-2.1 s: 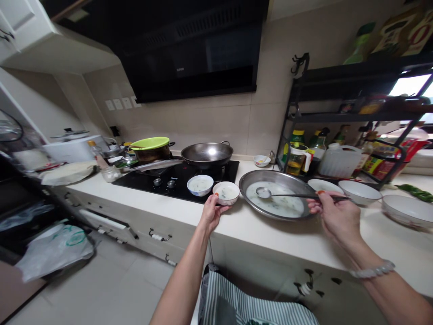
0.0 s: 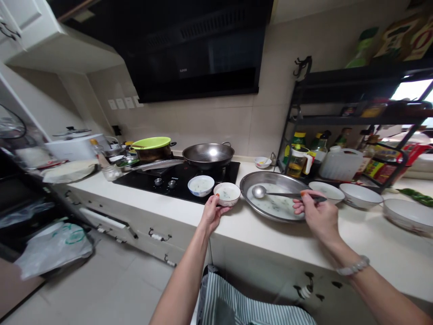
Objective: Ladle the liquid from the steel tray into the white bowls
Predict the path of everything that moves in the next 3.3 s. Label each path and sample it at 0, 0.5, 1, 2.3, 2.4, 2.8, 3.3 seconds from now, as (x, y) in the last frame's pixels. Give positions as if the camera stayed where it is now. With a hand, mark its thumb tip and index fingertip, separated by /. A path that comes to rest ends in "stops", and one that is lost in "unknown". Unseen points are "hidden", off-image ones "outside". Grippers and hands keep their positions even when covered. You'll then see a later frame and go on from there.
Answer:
long-handled steel ladle: (283, 194) (285, 198) (289, 197) (275, 185) (269, 184) (256, 190) (284, 200)
right hand: (300, 191)/(302, 193) (303, 193)/(307, 196) (311, 194)/(315, 194) (298, 178)/(302, 181) (290, 177)/(293, 180) (272, 200)/(267, 195) (299, 201)/(300, 199)

